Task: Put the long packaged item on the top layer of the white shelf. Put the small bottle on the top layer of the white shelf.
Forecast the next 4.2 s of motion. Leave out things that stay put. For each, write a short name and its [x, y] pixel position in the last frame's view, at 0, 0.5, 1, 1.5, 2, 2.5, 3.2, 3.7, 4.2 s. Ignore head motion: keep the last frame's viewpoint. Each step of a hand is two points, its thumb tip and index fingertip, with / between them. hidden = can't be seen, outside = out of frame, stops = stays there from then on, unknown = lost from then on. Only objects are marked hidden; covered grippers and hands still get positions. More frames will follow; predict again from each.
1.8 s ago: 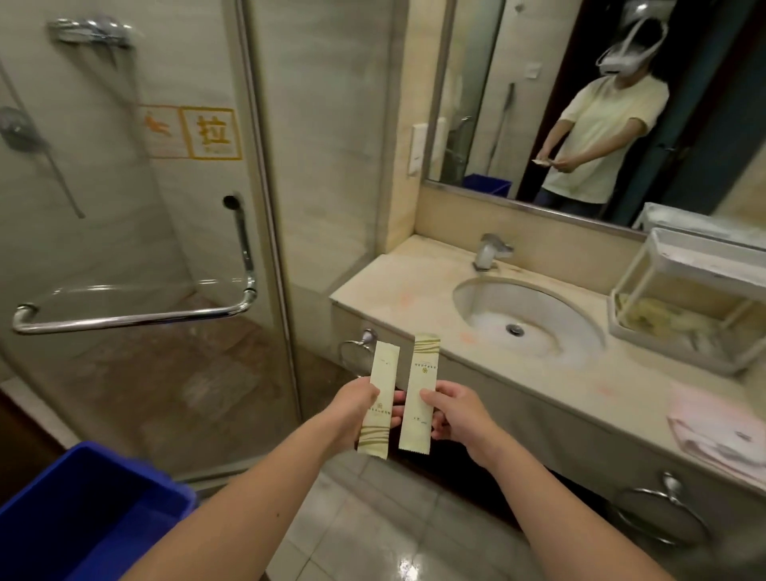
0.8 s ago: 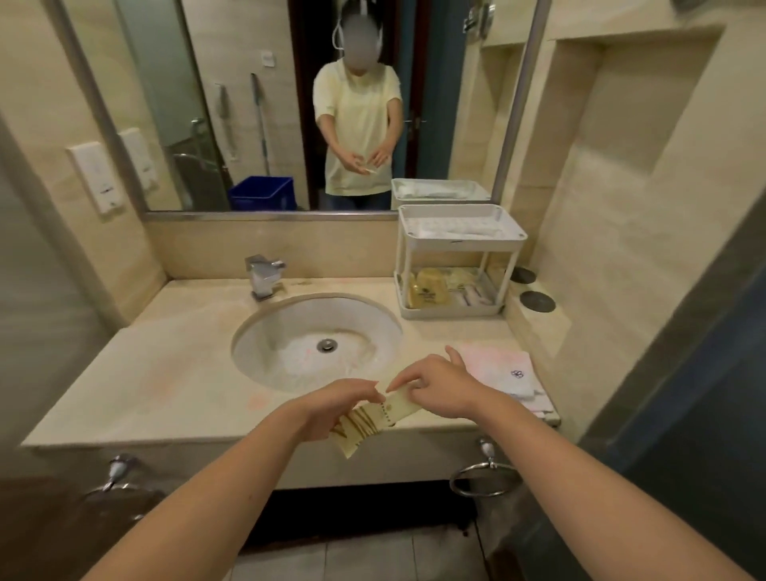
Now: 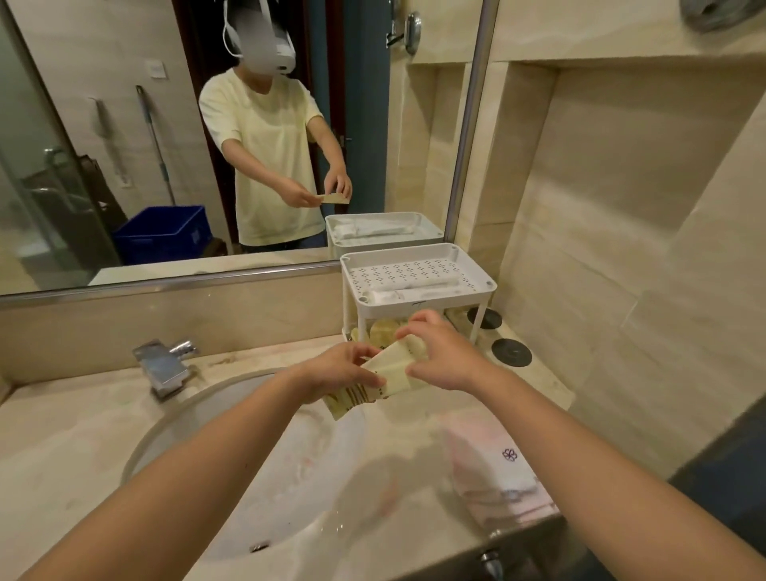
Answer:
long pale yellow packet: [354, 394] [403, 262] [402, 273] [398, 285] hidden hidden hidden hidden hidden
long pale yellow packet: [387, 367] [407, 250] [404, 263] [401, 280] [402, 283] hidden hidden hidden hidden
left hand: [384, 383]/[389, 365] [397, 265]/[406, 247] [393, 271]/[398, 259] [383, 276]/[394, 276] [391, 278]/[389, 292] [374, 264]/[377, 254] [193, 360]/[190, 340] outside unknown
right hand: [409, 368]/[393, 335] [421, 254]/[409, 229] [412, 266]/[405, 243] [412, 269]/[400, 272] [414, 270]/[410, 283] [398, 265]/[388, 253] [243, 342]/[227, 317] outside unknown

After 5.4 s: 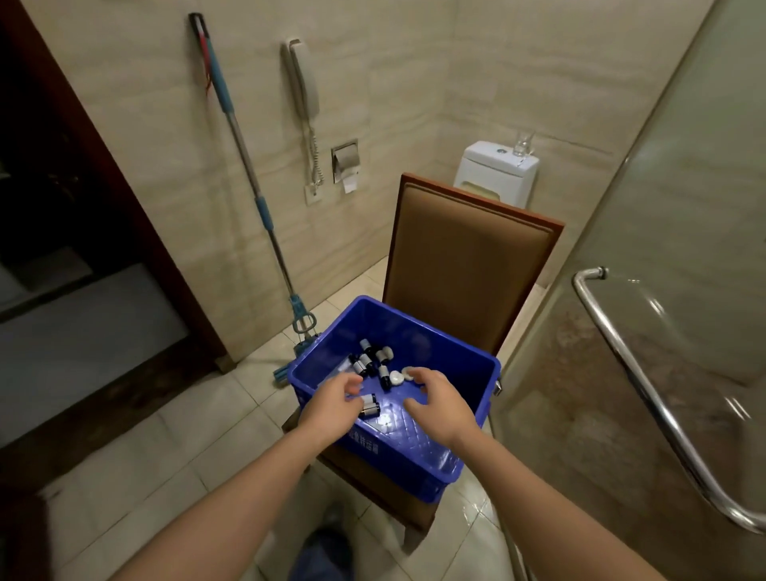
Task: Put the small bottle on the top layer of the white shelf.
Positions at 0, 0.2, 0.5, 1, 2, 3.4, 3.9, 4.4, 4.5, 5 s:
translucent white toiletry packet: [343, 368] [343, 368] [343, 368] [343, 368] [344, 371] [390, 342] [412, 347] [450, 374] [464, 393] outside
translucent white toiletry packet: hidden hidden [350, 380] [350, 380] [348, 377] [397, 357] [409, 369] [438, 404] [452, 427] outside
left hand: [360, 397]/[362, 376] [354, 379]/[356, 364] [343, 361]/[346, 353] [343, 373]/[340, 362] [343, 386]/[339, 371] [391, 340]/[389, 340] [417, 348]/[418, 346] [451, 375]/[464, 373] [463, 392]/[477, 384] outside
right hand: [407, 396]/[408, 366] [397, 381]/[400, 357] [381, 361]/[388, 346] [367, 366]/[378, 361] [345, 375]/[348, 374] [412, 343]/[414, 339] [434, 354]/[437, 354] [451, 395]/[475, 390] [468, 412]/[498, 415] outside

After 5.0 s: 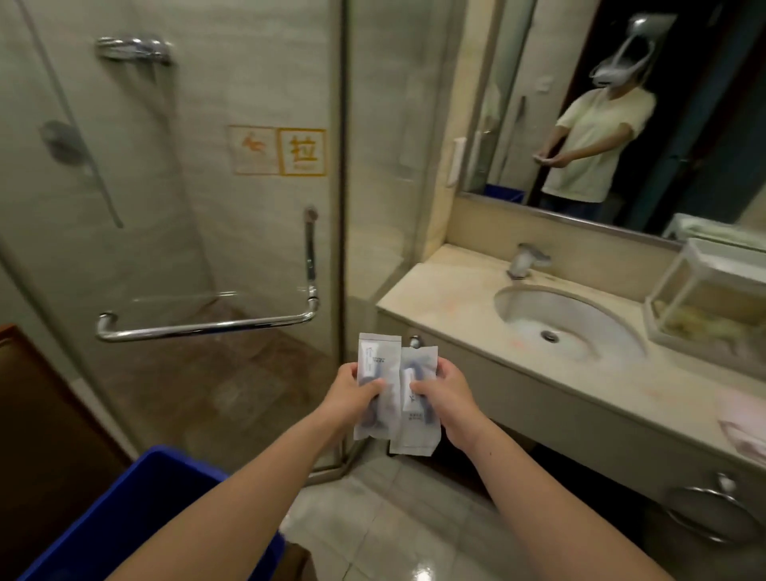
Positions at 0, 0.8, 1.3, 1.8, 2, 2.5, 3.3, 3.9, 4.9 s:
translucent white toiletry packet: [378, 385] [662, 379] [727, 339] [745, 278] [761, 266] outside outside outside outside
translucent white toiletry packet: [416, 400] [696, 403] [758, 356] outside outside outside outside outside outside
left hand: [381, 383]/[376, 375] [631, 374]/[640, 377] [695, 343]/[708, 349] [720, 287]/[733, 280] [737, 274]/[750, 264] outside outside outside [654, 243]/[653, 233]
right hand: [414, 387]/[416, 359] [670, 399]/[664, 375] [742, 364]/[723, 341] [765, 303]/outside outside outside outside outside [681, 240]/[681, 229]

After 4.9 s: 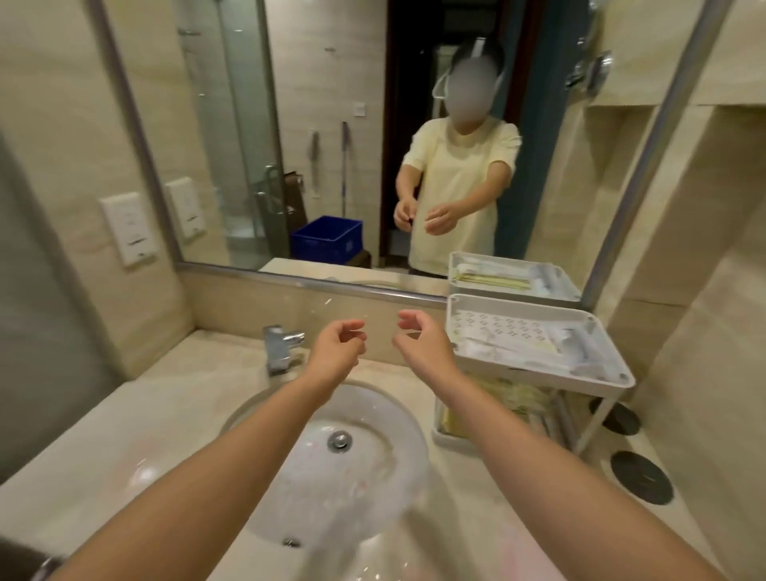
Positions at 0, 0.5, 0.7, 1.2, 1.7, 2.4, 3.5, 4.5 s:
left hand: [359, 346]/[362, 325] [49, 548]/[63, 505] outside unknown
right hand: [395, 335]/[396, 313] [123, 520]/[123, 479] outside outside unknown

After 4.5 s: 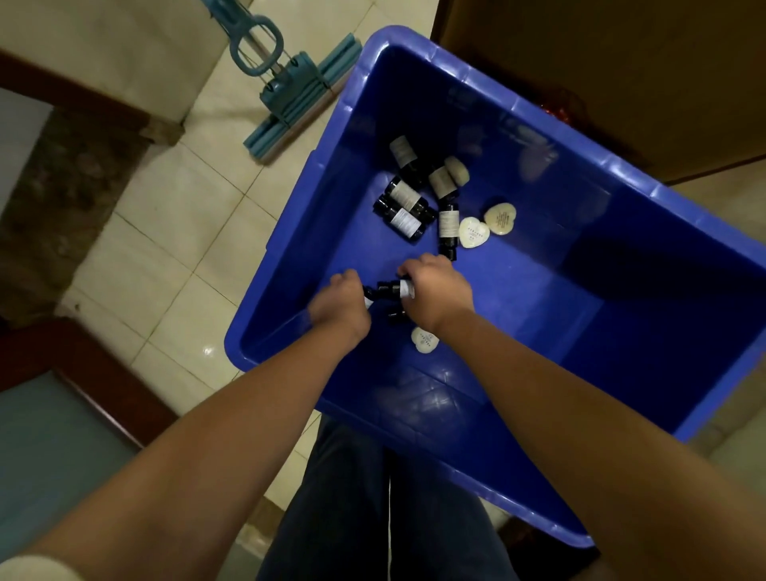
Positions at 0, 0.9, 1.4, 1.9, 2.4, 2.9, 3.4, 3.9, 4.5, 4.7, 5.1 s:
small dark bottle with white label: [363, 300] [397, 298] [486, 312] [580, 424] outside outside hidden hidden hidden hidden hidden
small dark bottle with white label: [403, 289] [467, 318] [600, 394] outside outside hidden hidden hidden hidden hidden hidden
left hand: [360, 306]/[350, 284] [409, 292]/[388, 291] [494, 296]/[489, 339] [614, 463]/[598, 491] unknown
right hand: [411, 291]/[403, 270] [457, 326]/[464, 296] [595, 374]/[609, 361] outside unknown

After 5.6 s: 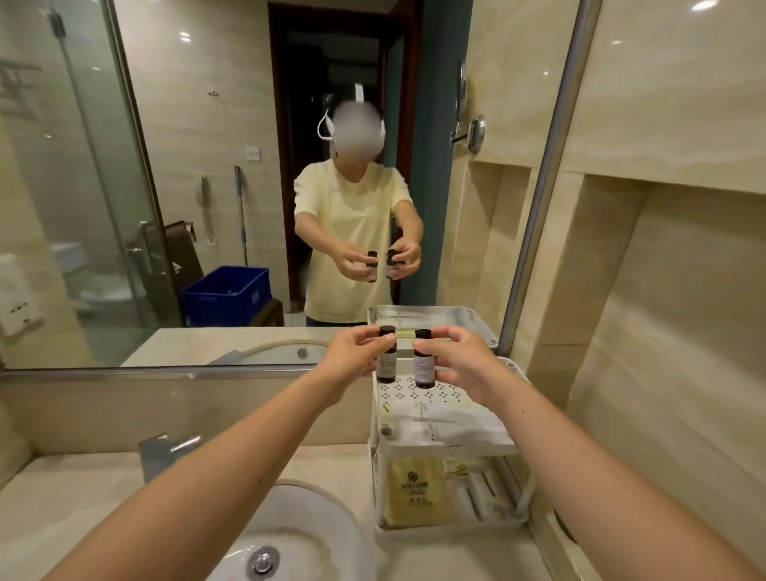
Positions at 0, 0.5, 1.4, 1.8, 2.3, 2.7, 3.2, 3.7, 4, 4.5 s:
small dark bottle with white label: [424, 359] [418, 359] [403, 362] [404, 360] [404, 360] [404, 360] hidden hidden hidden hidden
left hand: [395, 335]/[395, 328] [405, 349]/[404, 340] [388, 354]/[386, 336] [380, 359]/[377, 341] [349, 383]/[345, 365] [197, 461]/[191, 436] outside unknown
right hand: [410, 344]/[419, 336] [413, 348]/[419, 341] [402, 356]/[401, 340] [422, 364]/[415, 348] [377, 380]/[371, 367] [229, 451]/[227, 429] outside unknown

